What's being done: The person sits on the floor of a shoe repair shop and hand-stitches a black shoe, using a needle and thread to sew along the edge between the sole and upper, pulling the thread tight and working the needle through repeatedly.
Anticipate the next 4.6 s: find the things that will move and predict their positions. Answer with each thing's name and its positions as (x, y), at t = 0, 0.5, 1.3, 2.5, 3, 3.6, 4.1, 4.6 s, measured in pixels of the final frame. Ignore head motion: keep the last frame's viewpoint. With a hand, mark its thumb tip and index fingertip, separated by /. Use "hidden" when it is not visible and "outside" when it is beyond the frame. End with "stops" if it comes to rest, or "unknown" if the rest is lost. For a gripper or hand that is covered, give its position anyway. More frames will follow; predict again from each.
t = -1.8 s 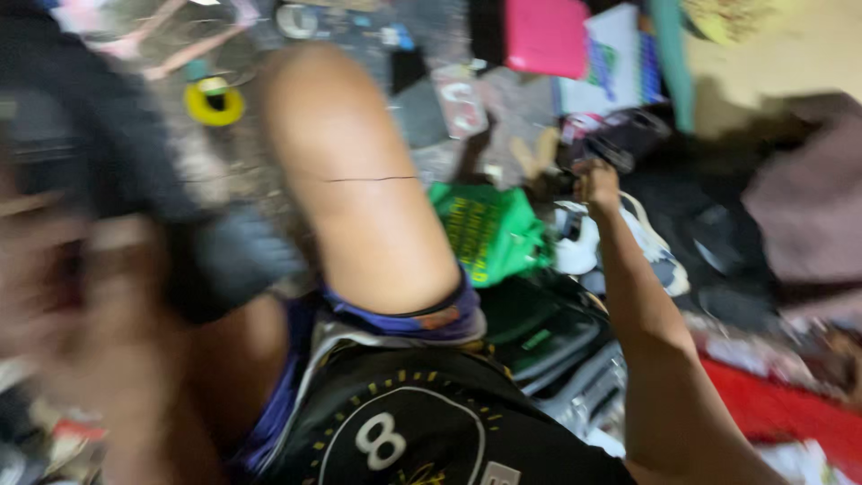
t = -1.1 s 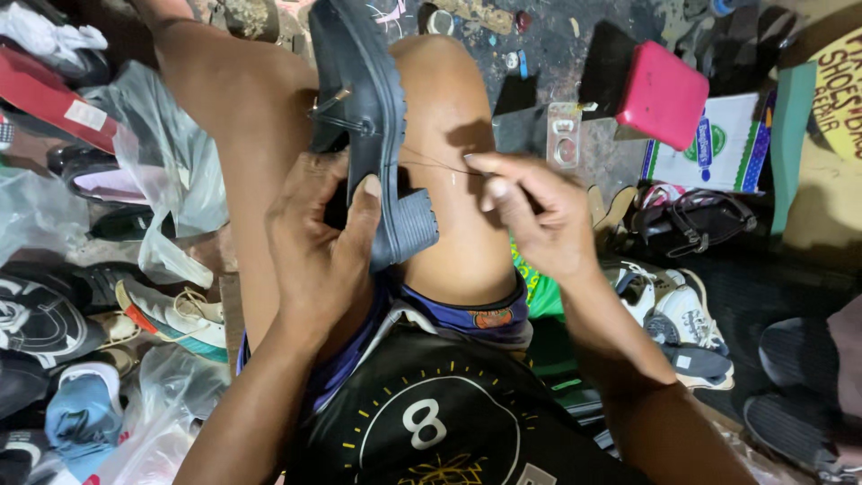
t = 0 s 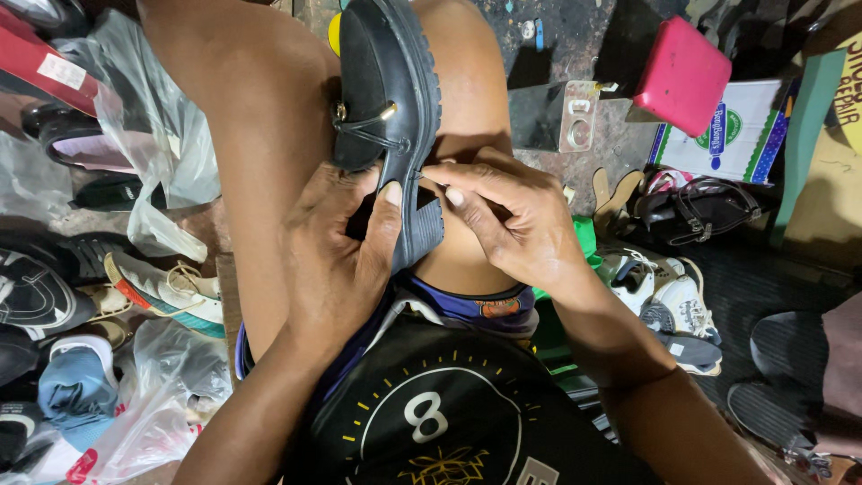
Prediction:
black heeled loafer: (391, 128) (391, 140) (391, 138) (389, 149) stops
brass-handled stitching awl: (455, 190) (452, 189) (440, 187) (444, 181) (449, 181) (430, 182) (464, 169) (493, 157)
left hand: (397, 209)/(394, 176) (383, 193)/(382, 165) (393, 198)/(386, 171) (297, 241)/(312, 250) (367, 188)/(365, 190) (366, 192)/(364, 184) (381, 190)/(374, 181) (359, 201)/(346, 191)
right hand: (447, 193)/(430, 169) (451, 189)/(432, 170) (460, 190)/(432, 173) (445, 183)/(441, 172) (440, 184)/(433, 174) (443, 194)/(446, 179) (418, 187)/(463, 168) (482, 166)/(544, 169)

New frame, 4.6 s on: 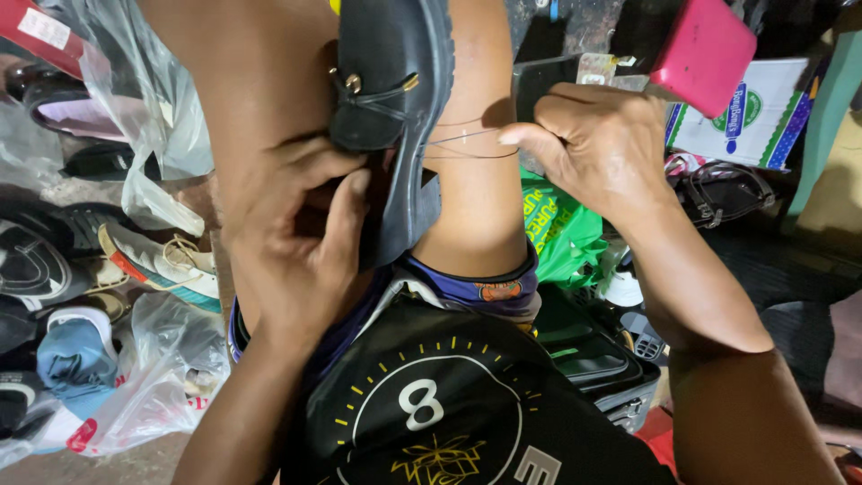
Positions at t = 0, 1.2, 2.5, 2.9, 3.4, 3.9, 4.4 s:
black heeled loafer: (393, 115) (390, 99) (406, 83) (393, 99) (410, 153) (384, 134) (391, 133)
brass-handled stitching awl: (504, 131) (530, 193) (570, 145) (463, 174) (457, 149) (451, 120) (547, 144)
black sewing thread: (465, 145) (488, 187) (563, 129) (473, 216) (465, 204) (459, 195) (454, 187)
left hand: (359, 174)/(345, 163) (437, 206)/(455, 136) (478, 227)/(450, 76) (459, 234)/(419, 123) (456, 247)/(382, 209) (430, 244)/(400, 279) (431, 231)/(355, 186)
right hand: (491, 139)/(558, 145) (487, 201)/(493, 196) (546, 142)/(556, 101) (463, 183)/(464, 171) (451, 183)/(451, 171) (411, 143)/(459, 151) (546, 131)/(543, 167)

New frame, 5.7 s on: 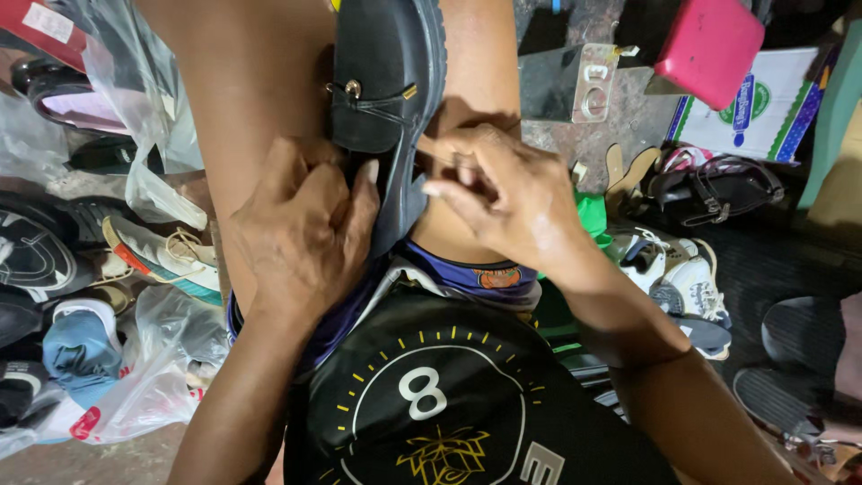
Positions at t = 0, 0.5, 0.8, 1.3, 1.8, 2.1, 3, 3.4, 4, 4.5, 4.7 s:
black heeled loafer: (388, 115) (391, 115) (394, 114) (403, 120) (394, 102) (382, 113) (375, 96) (378, 85) (375, 78) (410, 105) (453, 99)
brass-handled stitching awl: (461, 164) (557, 157) (523, 144) (558, 68) (594, 112) (508, 146) (437, 144) (440, 131) (423, 122) (458, 124) (505, 119)
black sewing thread: hidden (456, 127) (450, 124) (469, 98) (478, 116) (478, 116) hidden hidden hidden hidden (238, 167)
left hand: (366, 166)/(340, 198) (375, 175)/(355, 161) (371, 169)/(341, 176) (370, 154)/(344, 160) (390, 168)/(374, 148) (389, 172)/(388, 135) (389, 170)/(382, 128) (394, 150)/(384, 102) (392, 149)/(383, 102) (287, 204)/(293, 205) (168, 199)/(149, 191)
right hand: (430, 183)/(447, 151) (553, 105)/(542, 129) (521, 105)/(516, 138) (540, 57)/(541, 105) (629, 67)/(569, 73) (514, 159)/(505, 134) (443, 150)/(423, 117) (456, 139)/(431, 119) (440, 121)/(427, 115) (463, 125)/(462, 119) (502, 121)/(504, 120)

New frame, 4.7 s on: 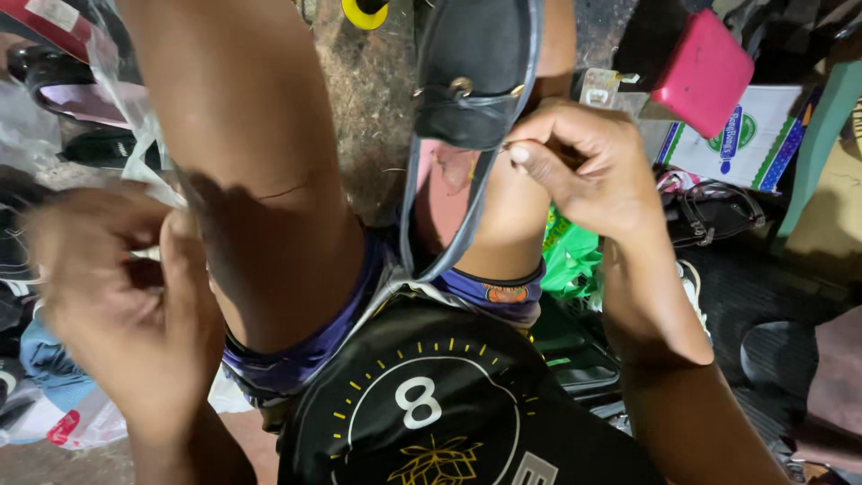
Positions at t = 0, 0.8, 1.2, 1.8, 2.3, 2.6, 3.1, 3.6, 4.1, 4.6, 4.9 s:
black heeled loafer: (469, 124) (489, 127) (472, 124) (428, 121) (403, 124) (401, 128) (405, 126) (408, 125) (409, 114) (436, 108) (413, 114)
brass-handled stitching awl: (517, 147) (531, 151) (519, 150) (498, 156) (462, 156) (456, 158) (484, 147) (509, 138) (523, 176) (495, 181) (557, 191)
black sewing thread: (276, 194) hidden hidden hidden hidden hidden hidden (475, 144) (518, 157) (511, 148) (513, 163)
left hand: (189, 212)/(169, 203) (437, 198)/(440, 176) (411, 193)/(410, 170) (383, 178)/(381, 186) (379, 161)/(379, 166) (390, 158)/(368, 189) (384, 168)/(372, 174) (386, 179)/(380, 180) (473, 212)/(484, 177) (437, 217)/(444, 141) (440, 206)/(467, 135)
right hand: (515, 148)/(516, 147) (530, 150)/(531, 151) (520, 151)/(521, 151) (483, 155)/(477, 146) (462, 159)/(452, 146) (463, 163)/(458, 151) (439, 171)/(459, 148) (501, 139)/(551, 146) (519, 180)/(570, 182) (471, 186)/(489, 167) (505, 200)/(514, 181)

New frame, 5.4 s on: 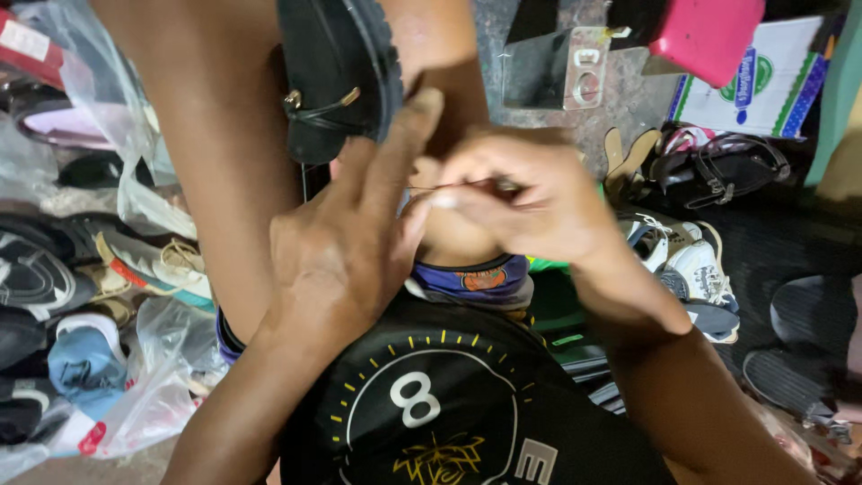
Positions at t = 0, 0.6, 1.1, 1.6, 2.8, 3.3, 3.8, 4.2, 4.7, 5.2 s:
black heeled loafer: (337, 101) (333, 103) (331, 92) (347, 120) (345, 121) (355, 122) (358, 124) (366, 129) (367, 127) (359, 120)
brass-handled stitching awl: (485, 185) hidden hidden (506, 137) (435, 162) (491, 195) (515, 140) (505, 115) (492, 81) (522, 113)
black sewing thread: (428, 186) (454, 146) (448, 123) (430, 133) (202, 196) (409, 136) (419, 153) (410, 150) hidden hidden
left hand: (423, 203)/(419, 103) (426, 216)/(394, 97) (428, 218)/(365, 83) (284, 225)/(292, 180) (291, 169)/(282, 189) (335, 175)/(306, 211) (321, 203)/(316, 187) (359, 177)/(329, 197) (346, 198)/(317, 203) (346, 186)/(330, 178)
right hand: (440, 197)/(441, 187) (755, 19)/outside (586, 116)/(577, 78) (492, 152)/(483, 95) (368, 210)/(412, 84) (412, 222)/(431, 94) (467, 147)/(484, 151) (494, 110)/(495, 141) (455, 95)/(474, 132) (566, 65)/(517, 81)

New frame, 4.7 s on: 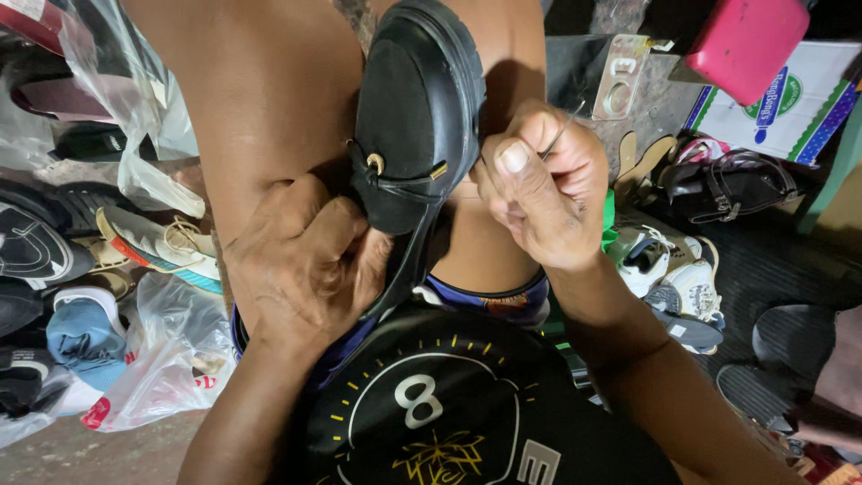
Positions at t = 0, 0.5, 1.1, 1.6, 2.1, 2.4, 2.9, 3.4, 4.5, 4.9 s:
black heeled loafer: (412, 155) (411, 156) (397, 168) (398, 156) (406, 157) (403, 144) (394, 140) (475, 140) (466, 158) (393, 127)
brass-handled stitching awl: (559, 135) (577, 160) (520, 190) (463, 195) (468, 190) (452, 176) (433, 168) (536, 160) (528, 175) (511, 156)
black sewing thread: hidden hidden (503, 170) (503, 170) hidden hidden hidden (284, 259) hidden hidden
left hand: (384, 225)/(355, 231) (391, 222)/(375, 214) (402, 224)/(409, 184) (409, 226)/(410, 184) (420, 225)/(416, 181) (415, 215)/(416, 170) (406, 213)/(401, 170) (120, 286)/(130, 285) (393, 229)/(416, 209) (355, 182)/(367, 185)
right hand: (519, 147)/(529, 180) (633, 119)/(578, 128) (518, 206)/(513, 182) (470, 202)/(459, 173) (480, 195)/(464, 175) (481, 194)/(463, 170) (449, 179)/(467, 179) (538, 163)/(542, 162) (540, 172)/(526, 169) (475, 160)/(464, 142)

